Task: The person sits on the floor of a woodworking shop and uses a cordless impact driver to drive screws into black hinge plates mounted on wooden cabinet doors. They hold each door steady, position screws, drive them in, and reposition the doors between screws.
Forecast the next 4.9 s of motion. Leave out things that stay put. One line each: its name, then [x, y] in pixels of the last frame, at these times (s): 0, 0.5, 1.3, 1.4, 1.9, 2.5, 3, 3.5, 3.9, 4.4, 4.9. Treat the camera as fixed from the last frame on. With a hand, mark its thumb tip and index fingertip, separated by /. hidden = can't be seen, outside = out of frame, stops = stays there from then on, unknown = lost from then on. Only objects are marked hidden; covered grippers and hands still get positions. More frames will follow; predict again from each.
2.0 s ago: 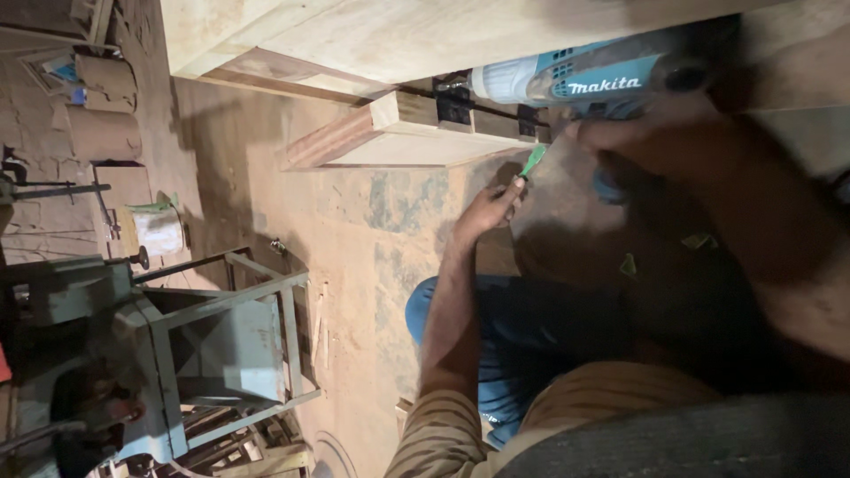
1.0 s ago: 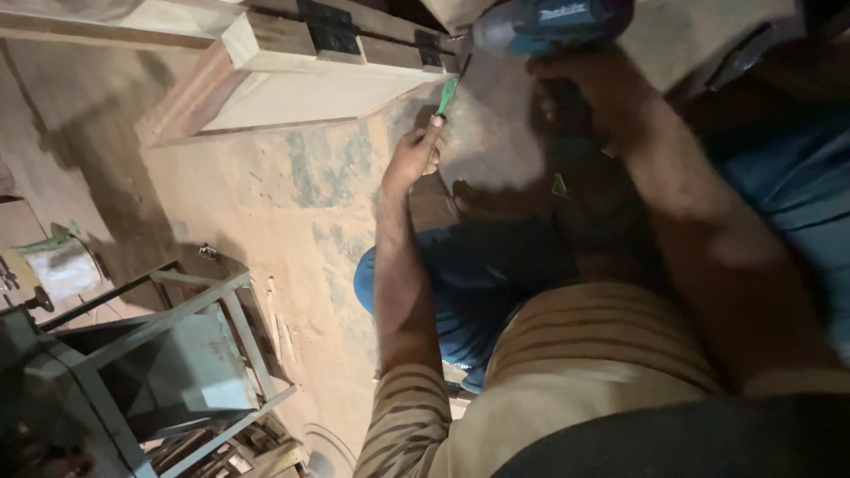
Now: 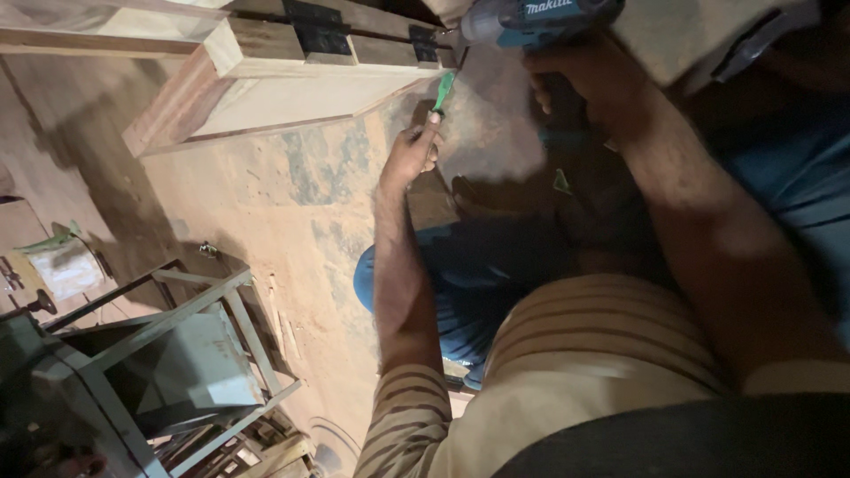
blue Makita impact driver: [547, 19] [535, 14] [530, 25] [552, 31] [621, 95] [605, 105] stops
chisel with wooden handle and green neck: [441, 98] [441, 96] [442, 102] [455, 117] [457, 181] stops
wooden cabinet door with black hinges: [286, 88] [286, 88] [286, 88] [286, 88] [283, 84] [301, 201] outside outside outside outside outside
left hand: [435, 117]/[439, 146] [434, 116]/[439, 145] [448, 122]/[443, 142] [463, 135]/[461, 135] [344, 100]/[353, 114] [388, 180]/[391, 164] [535, 211]/[522, 183] [538, 206]/[531, 191] [540, 218]/[533, 201] [550, 217]/[540, 200] [554, 229]/[545, 209]
right hand: [527, 69]/[531, 62] [535, 54]/[534, 54] [527, 54]/[521, 54] [549, 67]/[538, 64] [585, 82]/[578, 96] [524, 183]/[535, 117] [589, 6]/outside outside outside outside outside

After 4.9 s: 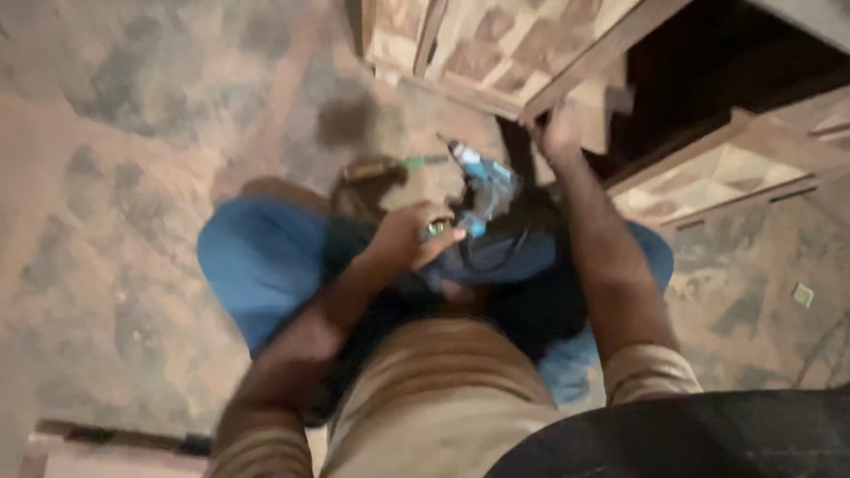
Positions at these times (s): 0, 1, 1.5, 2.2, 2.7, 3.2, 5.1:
wooden cabinet door with black hinges: [525, 46] [534, 60] [514, 69] [519, 26] [515, 23] [534, 28] hidden

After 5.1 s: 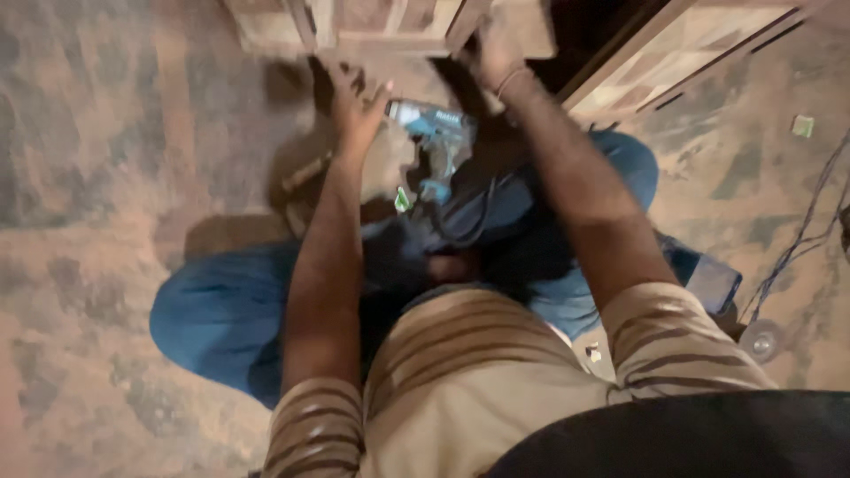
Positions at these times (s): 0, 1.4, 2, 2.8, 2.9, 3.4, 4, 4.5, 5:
left hand: [397, 71]/[330, 34] [400, 69]/[315, 23] [399, 70]/[311, 25] [399, 71]/[312, 23] [399, 71]/[314, 23] [402, 71]/[321, 26] [404, 70]/[340, 36] [405, 70]/[331, 31] [401, 72]/[309, 24]

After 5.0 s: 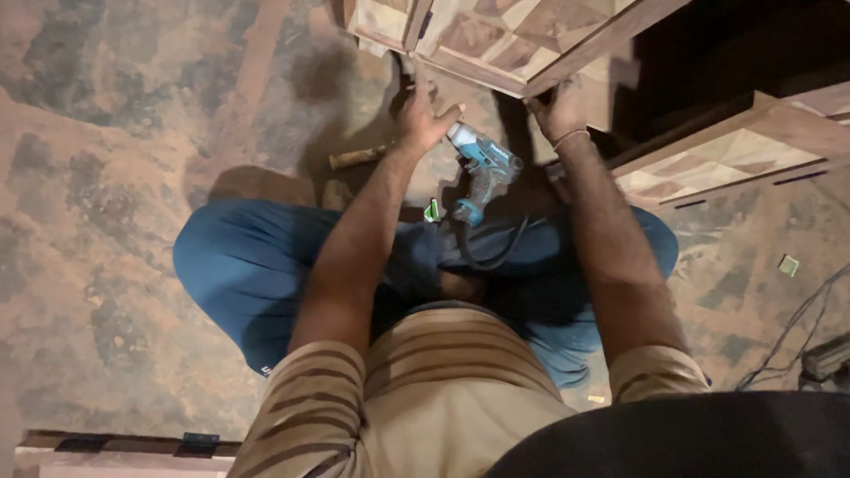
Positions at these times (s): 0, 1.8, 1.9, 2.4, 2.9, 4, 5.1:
blue Makita impact driver: [485, 162] [485, 162] [485, 162] [485, 162] [483, 161] [470, 147] [524, 58]
wooden cabinet door with black hinges: [525, 29] outside outside outside stops
left hand: [475, 99]/[411, 30] [290, 5]/outside [293, 9]/outside [421, 137]/[428, 123] [390, 159]/[397, 153] [357, 75]/[360, 58] outside
right hand: [507, 90]/[531, 55] outside outside [437, 138]/[439, 132] [446, 189]/[458, 187] [445, 195]/[447, 179] [496, 89]/[489, 82]

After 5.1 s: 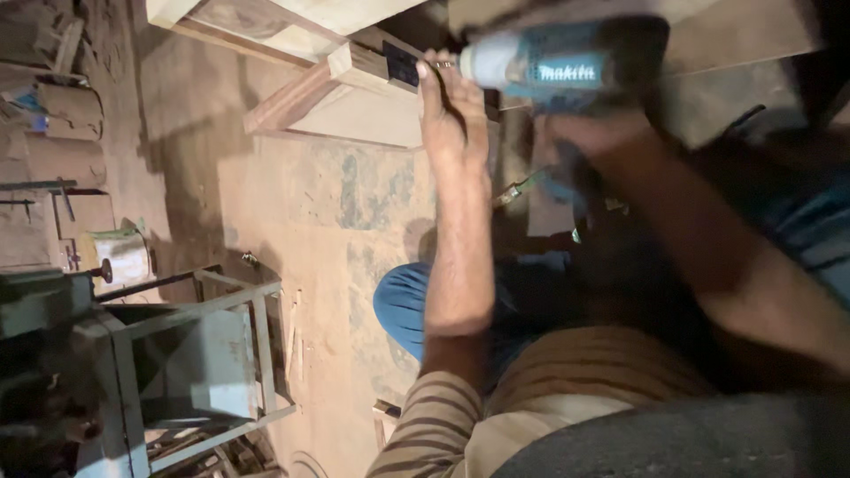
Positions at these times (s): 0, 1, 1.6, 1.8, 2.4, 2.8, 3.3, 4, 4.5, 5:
blue Makita impact driver: [564, 74] [540, 36] [532, 27] [538, 33] [538, 68] [596, 98] [586, 102] [570, 111] [561, 109] [555, 107]
wooden cabinet door with black hinges: [361, 104] [359, 106] [385, 103] [390, 101] [393, 106] [370, 107] [358, 114] [354, 121] [355, 122] [350, 127]
small dark screw: [436, 64] [419, 55] [408, 59] [409, 62] hidden hidden hidden hidden hidden hidden
left hand: [422, 74]/[429, 55] [434, 69]/[415, 54] [335, 105]/[221, 64] [356, 94]/[234, 54] [343, 91]/[233, 54] [365, 151]/[315, 154] [458, 146]/[456, 150] [477, 128]/[481, 119] [472, 131]/[480, 123] [464, 134]/[471, 127]
right hand: [542, 122]/[538, 116] [532, 78]/[527, 82] [531, 65]/[520, 42] [535, 73]/[530, 53] [529, 97]/[527, 90] [575, 120]/[572, 123] [566, 123]/[566, 125] [549, 133]/[549, 130] [547, 138]/[549, 131] [546, 115]/[544, 108]

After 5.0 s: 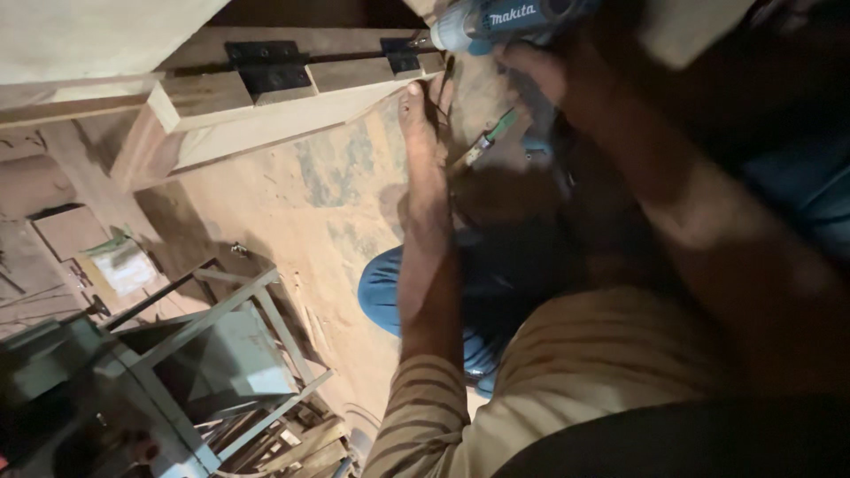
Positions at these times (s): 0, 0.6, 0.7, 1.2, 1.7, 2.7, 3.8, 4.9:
blue Makita impact driver: [513, 24] [510, 35] [508, 37] [509, 42] [504, 44] [509, 39] [542, 8] [573, 60]
left hand: [411, 81]/[419, 66] [407, 90]/[417, 70] [407, 91]/[417, 71] [407, 94]/[415, 71] [405, 89]/[411, 71] [407, 90]/[418, 72] [454, 90]/[460, 69] unknown
right hand: [499, 53]/[496, 41] [493, 79]/[496, 60] [494, 82]/[496, 65] [495, 90]/[498, 80] [497, 92]/[497, 82] [491, 80]/[497, 65] [518, 36]/[521, 23] outside

